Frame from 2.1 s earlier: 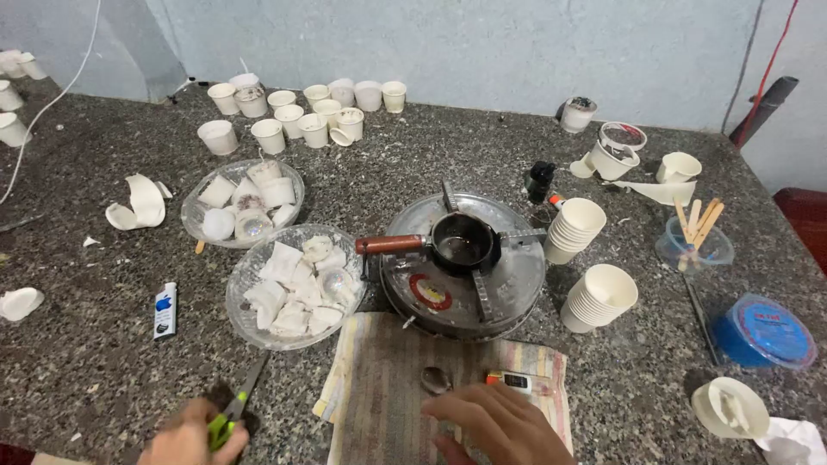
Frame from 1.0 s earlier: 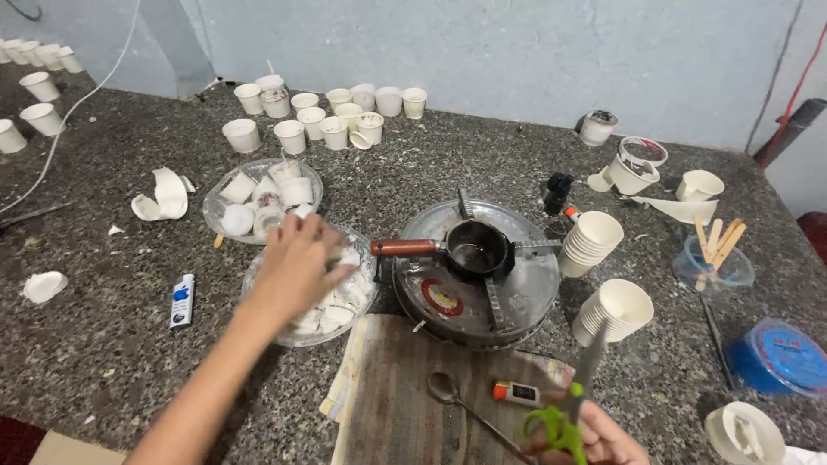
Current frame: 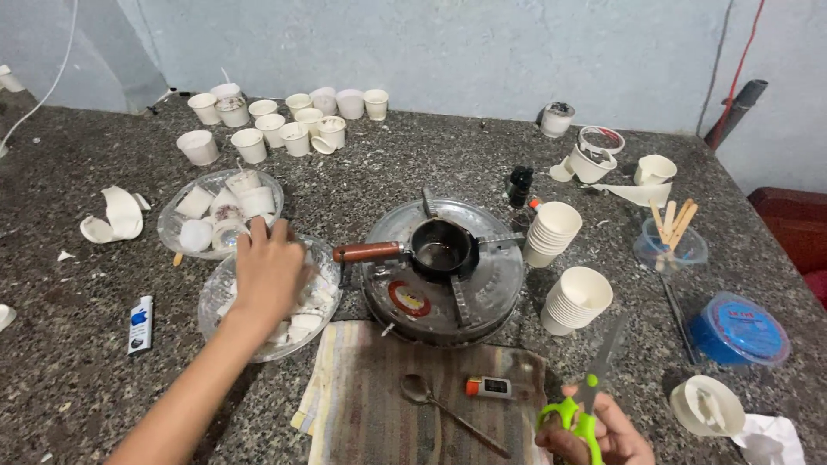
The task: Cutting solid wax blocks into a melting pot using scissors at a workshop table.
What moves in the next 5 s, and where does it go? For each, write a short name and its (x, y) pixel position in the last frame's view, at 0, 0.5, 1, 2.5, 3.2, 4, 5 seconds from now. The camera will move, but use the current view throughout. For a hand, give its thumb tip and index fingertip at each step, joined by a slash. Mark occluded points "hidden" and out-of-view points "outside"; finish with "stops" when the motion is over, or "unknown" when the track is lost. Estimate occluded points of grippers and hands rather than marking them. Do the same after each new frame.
green-handled scissors: (585, 395) (592, 392) (574, 340) (482, 265) (472, 267) (463, 257) (459, 262)
white wax chunk: hidden (265, 243) (372, 185) (431, 201) (431, 215) stops
left hand: (307, 275)/(290, 266) (255, 258)/(252, 235) (355, 198)/(363, 170) (433, 219)/(439, 183) (433, 232)/(436, 192) (434, 237)/(437, 201) (436, 230)/(436, 195)
right hand: (545, 425)/(562, 392) (559, 430)/(571, 385) (555, 372)/(546, 338) (449, 295)/(476, 275) (443, 284)/(469, 322) (442, 258)/(490, 322) (443, 267)/(426, 309)

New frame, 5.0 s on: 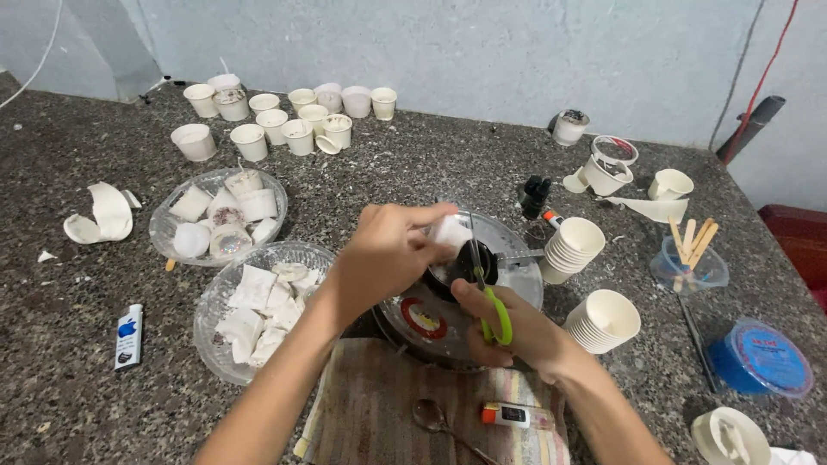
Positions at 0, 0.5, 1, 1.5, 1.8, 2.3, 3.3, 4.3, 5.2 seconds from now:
green-handled scissors: (482, 284) (478, 292) (477, 291) (477, 289) (481, 281) (483, 283) (522, 273) (499, 283) (495, 287)
left hand: (462, 251)/(462, 211) (439, 247)/(447, 213) (431, 246)/(446, 212) (431, 250)/(454, 217) (441, 250)/(460, 235) (460, 242)/(462, 206) (462, 234)/(464, 195) (468, 228)/(472, 200) (458, 240)/(456, 206)
right hand: (466, 289)/(444, 332) (452, 294)/(486, 347) (449, 292)/(488, 340) (451, 283)/(479, 344) (462, 276)/(465, 319) (464, 275)/(464, 339) (493, 312)/(500, 298) (474, 311)/(478, 311) (467, 303)/(468, 323)

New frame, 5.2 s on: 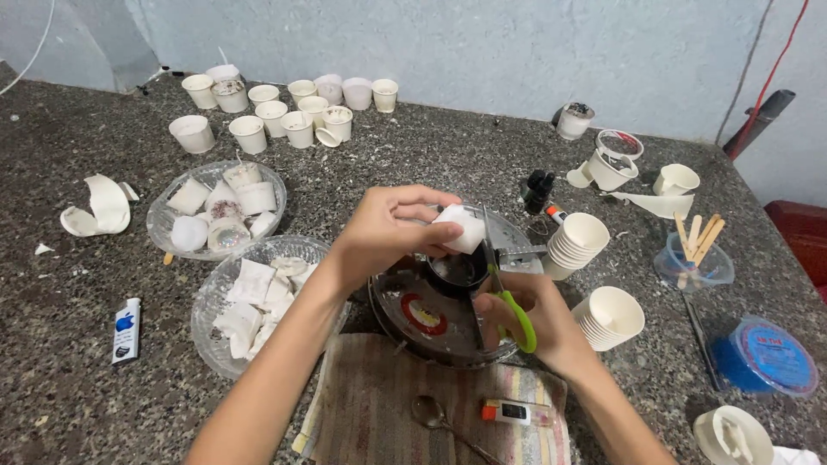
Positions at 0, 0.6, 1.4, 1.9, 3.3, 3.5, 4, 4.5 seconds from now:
left hand: (461, 234)/(459, 200) (439, 219)/(440, 201) (451, 239)/(447, 204) (467, 247)/(463, 213) (463, 245)/(478, 219) (463, 246)/(479, 223) (458, 240)/(478, 226) (454, 242)/(476, 228)
right hand: (470, 298)/(471, 318) (459, 304)/(472, 330) (463, 290)/(482, 333) (467, 283)/(486, 341) (480, 278)/(485, 329) (484, 274)/(485, 327) (480, 280)/(485, 330) (478, 282)/(486, 332)

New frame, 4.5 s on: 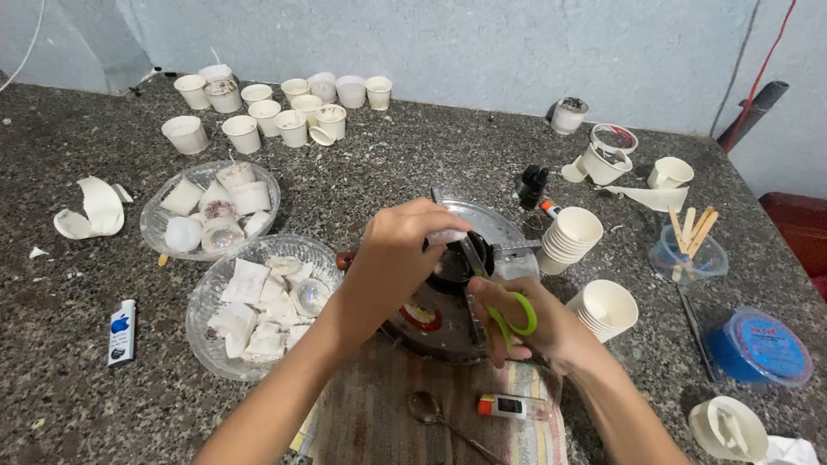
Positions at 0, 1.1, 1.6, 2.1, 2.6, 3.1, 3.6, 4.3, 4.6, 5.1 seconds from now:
left hand: (447, 238)/(467, 224) (460, 235)/(455, 204) (459, 229)/(458, 211) (452, 232)/(451, 207) (467, 248)/(462, 215) (456, 249)/(452, 209) (454, 240)/(450, 203) (466, 248)/(457, 228) (468, 247)/(462, 225) (454, 241)/(450, 225)
right hand: (471, 278)/(479, 327) (481, 280)/(467, 326) (464, 297)/(482, 329) (468, 288)/(480, 328) (465, 300)/(486, 329) (470, 305)/(490, 328) (470, 302)/(493, 326) (465, 290)/(479, 321) stops

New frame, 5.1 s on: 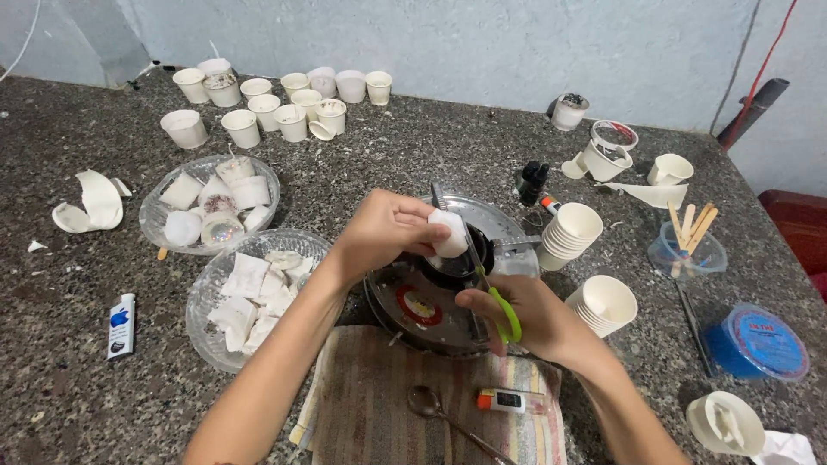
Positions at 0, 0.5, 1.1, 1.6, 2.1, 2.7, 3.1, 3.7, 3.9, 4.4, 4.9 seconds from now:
left hand: (455, 236)/(450, 221) (459, 240)/(454, 223) (460, 242)/(457, 220) (463, 241)/(462, 219) (457, 236)/(467, 223) (471, 239)/(477, 221) (467, 232)/(472, 215) (462, 238)/(463, 232) (467, 237)/(468, 228) (461, 241)/(468, 231) (465, 234)/(472, 229)
right hand: (461, 290)/(482, 326) (467, 285)/(484, 323) (471, 280)/(480, 323) (475, 277)/(478, 321) (473, 280)/(484, 320) (479, 287)/(488, 316) (479, 280)/(481, 321) (472, 287)/(486, 325) (476, 284)/(487, 323) (479, 290)/(485, 332) (483, 287)/(485, 328)

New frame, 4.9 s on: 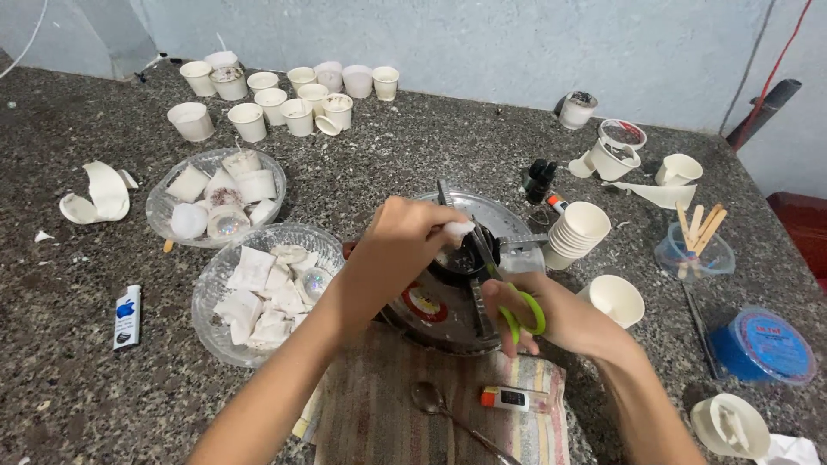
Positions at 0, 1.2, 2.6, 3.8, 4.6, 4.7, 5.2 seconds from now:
white wax chunk: (459, 231) (466, 237) (457, 225) (460, 230) (467, 222) (468, 222) (460, 213)
left hand: (471, 232)/(479, 226) (476, 238)/(485, 228) (464, 227)/(465, 214) (466, 227)/(472, 219) (475, 231)/(476, 211) (476, 231)/(473, 209) (465, 216)/(464, 191)
right hand: (488, 286)/(490, 326) (480, 295)/(492, 326) (478, 294)/(495, 327) (477, 289)/(494, 327) (481, 291)/(489, 319) (477, 295)/(490, 319) (479, 304)/(485, 308)

